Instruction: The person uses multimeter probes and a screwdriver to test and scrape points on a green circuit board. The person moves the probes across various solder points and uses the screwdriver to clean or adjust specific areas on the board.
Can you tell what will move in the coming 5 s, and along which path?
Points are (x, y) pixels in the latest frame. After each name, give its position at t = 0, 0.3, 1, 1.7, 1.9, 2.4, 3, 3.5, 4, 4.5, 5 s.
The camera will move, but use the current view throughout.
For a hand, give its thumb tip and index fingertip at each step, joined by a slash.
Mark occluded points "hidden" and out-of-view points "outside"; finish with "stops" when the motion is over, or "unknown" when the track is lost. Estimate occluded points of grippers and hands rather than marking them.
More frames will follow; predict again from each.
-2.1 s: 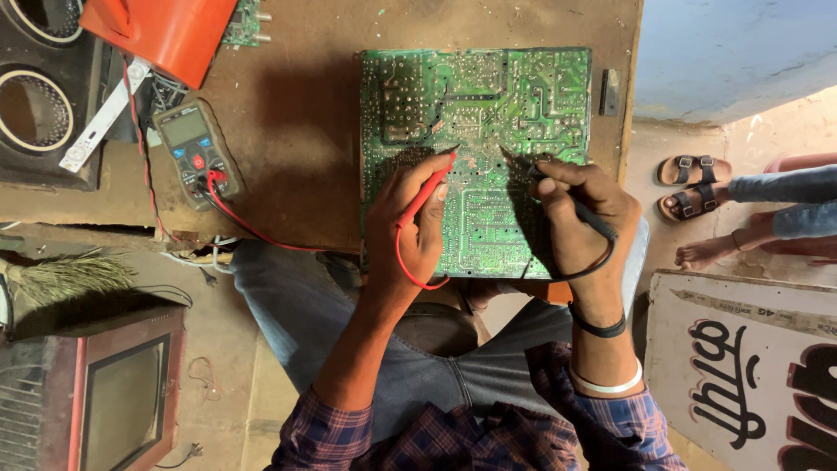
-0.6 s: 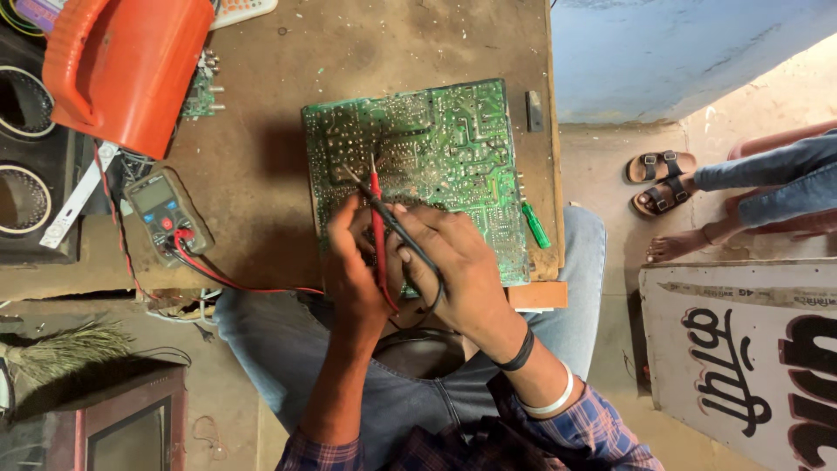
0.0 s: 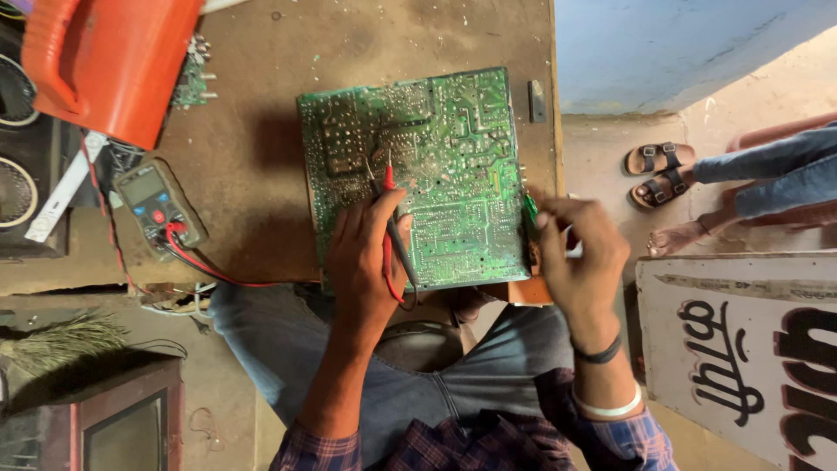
green-handled screwdriver: (531, 207) (533, 208) (555, 195) (543, 182) (539, 185) (541, 185) (533, 188) (537, 191) (549, 195) (573, 193) (565, 208)
right hand: (542, 210)/(545, 200) (525, 211)/(540, 190) (538, 199)/(542, 172) (500, 198)/(514, 165) (504, 193)/(514, 157) (499, 198)/(509, 165) (499, 197)/(508, 159) (504, 201)/(511, 162) (508, 211)/(513, 168) (534, 194)/(534, 167) (519, 212)/(529, 176)

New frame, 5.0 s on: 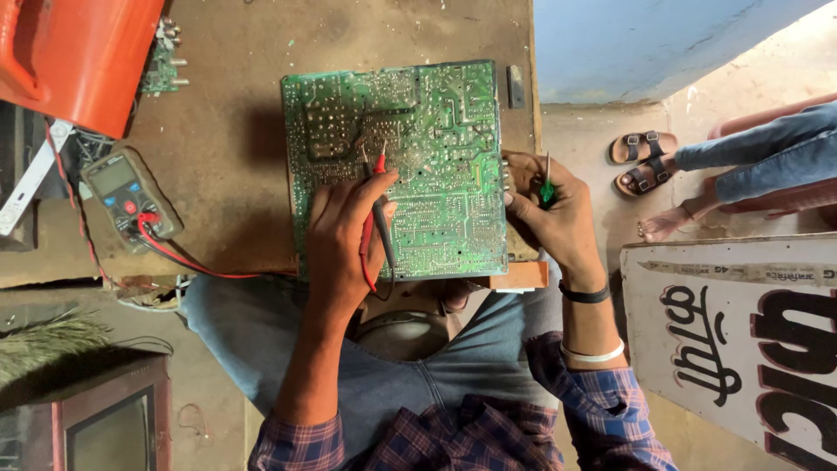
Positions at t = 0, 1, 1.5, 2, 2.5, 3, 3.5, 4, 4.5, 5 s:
red multimeter probe: (374, 196) (370, 187) (368, 182) (365, 181) (345, 184) (353, 188) (355, 186) (337, 186) (329, 182) (329, 182)
black multimeter probe: (379, 217) (374, 212) (372, 204) (372, 207) (335, 222) (347, 218) (354, 213) (334, 218) (327, 218) (327, 216)
green-handled screwdriver: (547, 188) (526, 143) (599, 152) (477, 213) (437, 225) (426, 233) stops
left hand: (391, 206)/(390, 174) (391, 205)/(384, 166) (388, 201)/(379, 162) (387, 198)/(377, 161) (353, 188)/(354, 164) (367, 194)/(362, 169) (372, 194)/(365, 169) (349, 195)/(344, 168) (342, 196)/(338, 170) (340, 195)/(337, 167)
right hand: (502, 195)/(511, 158) (512, 156)/(524, 109) (531, 181)/(508, 166) (456, 205)/(457, 192) (415, 224)/(411, 207) (409, 231)/(406, 217) (408, 228)/(406, 214) stops

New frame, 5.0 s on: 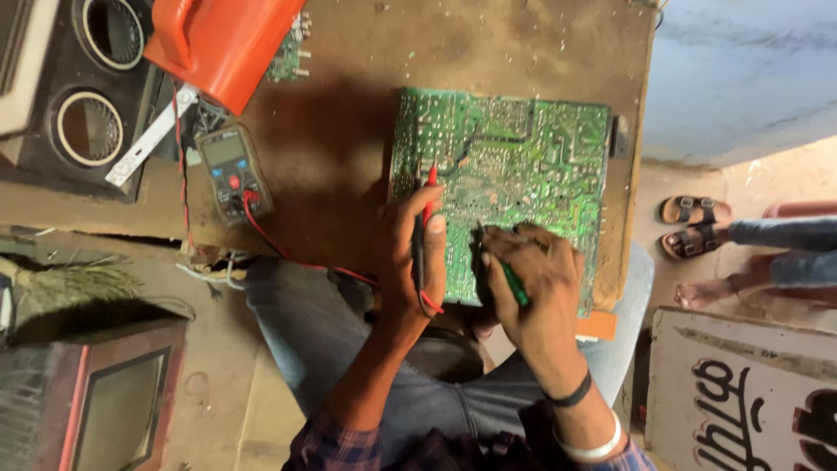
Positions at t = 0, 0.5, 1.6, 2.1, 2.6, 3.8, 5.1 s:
green circuit board: (498, 200) (496, 203) (484, 199) (488, 195) (504, 193) (453, 190) (476, 201)
red multimeter probe: (429, 204) (426, 207) (441, 213) (443, 214) (433, 196) (379, 191) (415, 207)
black multimeter probe: (418, 238) (414, 243) (430, 246) (434, 254) (419, 239) (368, 196) (408, 235)
green-handled screwdriver: (507, 272) (512, 271) (507, 287) (508, 263) (515, 263) (514, 253) (506, 257)
left hand: (438, 220)/(439, 191) (434, 221)/(434, 195) (450, 230)/(448, 200) (454, 234)/(454, 203) (436, 220)/(436, 190) (404, 204)/(383, 180) (443, 219)/(428, 185)
right hand: (487, 263)/(489, 242) (491, 262)/(491, 240) (485, 286)/(487, 259) (486, 258)/(489, 235) (492, 256)/(497, 234) (492, 263)/(502, 234) (487, 250)/(495, 226)

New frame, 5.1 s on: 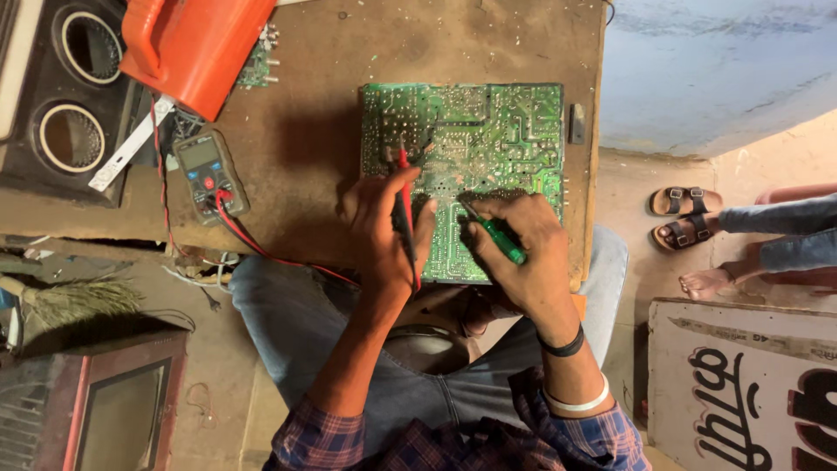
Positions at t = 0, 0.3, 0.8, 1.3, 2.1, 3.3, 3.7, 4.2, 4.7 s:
green circuit board: (462, 183) (465, 183) (473, 176) (463, 188) (463, 188) (457, 176) (467, 171) (465, 165) (466, 177)
red multimeter probe: (405, 192) (414, 191) (421, 189) (408, 202) (412, 201) (408, 188) (428, 190) (420, 179) (423, 197)
black multimeter probe: (400, 220) (412, 219) (407, 218) (402, 217) (404, 216) (400, 204) (413, 203) (403, 198) (409, 219)
green-handled screwdriver: (494, 234) (501, 233) (527, 235) (668, 258) (510, 252) (524, 245) (498, 234) (500, 233) (524, 232)
left hand: (433, 203)/(415, 170) (441, 205)/(424, 172) (463, 212)/(433, 174) (445, 218)/(419, 181) (448, 214)/(418, 181) (437, 202)/(413, 162) (445, 203)/(435, 173) (435, 191)/(435, 186) (449, 208)/(440, 190)
right hand: (476, 229)/(482, 206) (480, 228)/(487, 206) (505, 227)/(517, 205) (639, 224)/(656, 191) (487, 254)/(486, 233) (505, 239)/(502, 211) (481, 231)/(480, 211) (483, 230)/(481, 203) (498, 223)/(501, 183)

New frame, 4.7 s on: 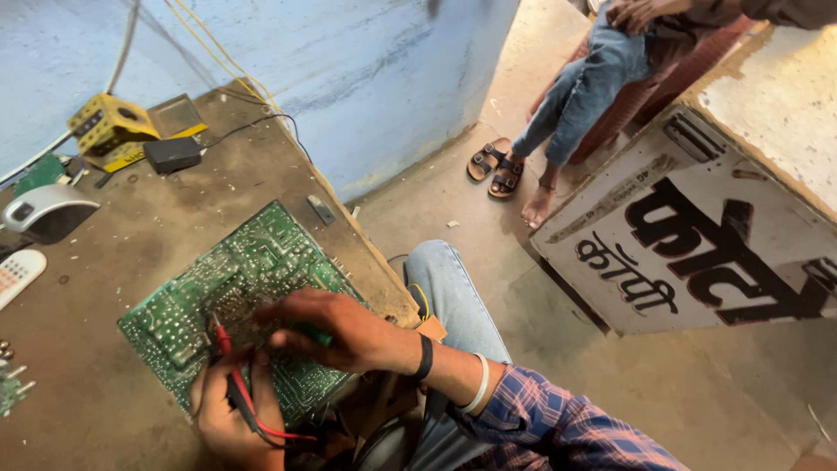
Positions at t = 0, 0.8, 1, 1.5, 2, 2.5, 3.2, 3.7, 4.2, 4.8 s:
green circuit board: (255, 321) (252, 323) (255, 321) (253, 327) (253, 327) (257, 336) (254, 345) (256, 346) (253, 336) (244, 337)
green-handled screwdriver: (306, 331) (296, 348) (297, 348) (305, 349) (370, 284) (310, 362) (308, 359) (314, 342) (313, 345) (310, 352)
right hand: (278, 346)/(257, 317) (278, 363)/(251, 322) (273, 366)/(249, 324) (275, 362)/(252, 303) (346, 290)/(315, 238) (285, 378)/(270, 337) (283, 378)/(268, 344) (290, 355)/(274, 310) (287, 341)/(274, 324) (277, 360)/(265, 342)

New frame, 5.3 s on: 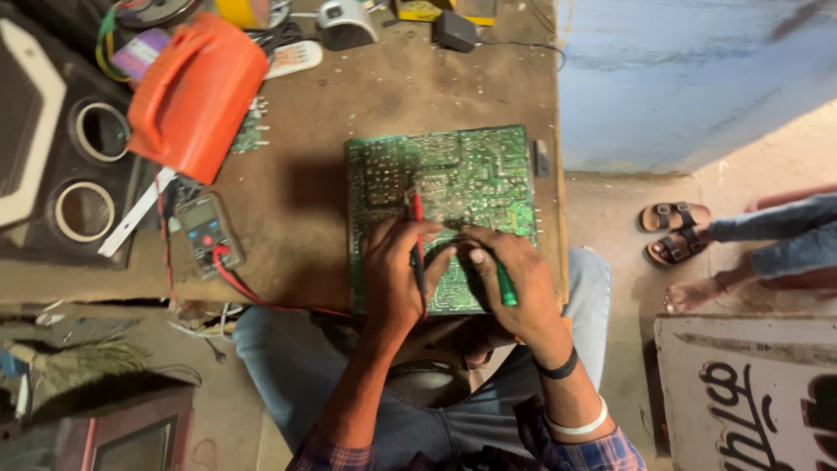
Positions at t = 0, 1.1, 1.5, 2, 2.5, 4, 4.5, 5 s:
green-handled screwdriver: (500, 275) (519, 317) (461, 279) (535, 313) hidden (501, 200) (494, 202) (484, 207)
left hand: (451, 251)/(435, 229) (448, 249)/(433, 233) (426, 262)/(434, 234) (449, 254)/(433, 237) (440, 250)/(425, 236) stops
right hand: (474, 254)/(469, 232) (515, 311)/(467, 321) (432, 259)/(434, 270) (499, 287)/(506, 310) (639, 459)/(571, 455) (481, 198)/(487, 180) (484, 200)/(498, 192) (483, 212)/(495, 207)

